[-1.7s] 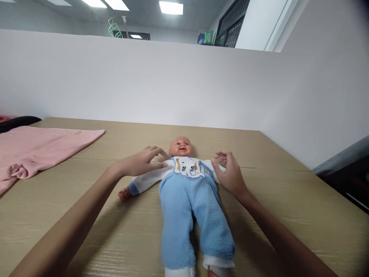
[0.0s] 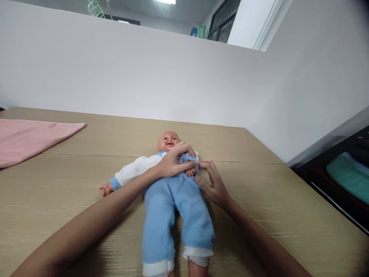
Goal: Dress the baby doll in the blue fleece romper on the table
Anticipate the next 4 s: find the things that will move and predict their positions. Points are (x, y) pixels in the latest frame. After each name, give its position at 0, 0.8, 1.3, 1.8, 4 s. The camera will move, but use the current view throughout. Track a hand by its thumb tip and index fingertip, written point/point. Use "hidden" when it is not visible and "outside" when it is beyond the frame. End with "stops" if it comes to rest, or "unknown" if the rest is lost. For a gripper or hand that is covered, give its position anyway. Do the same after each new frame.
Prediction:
left hand: (198, 163)/(193, 161) (190, 153)/(184, 155) (187, 150)/(188, 148) (181, 148)/(186, 147) (185, 155)/(182, 150)

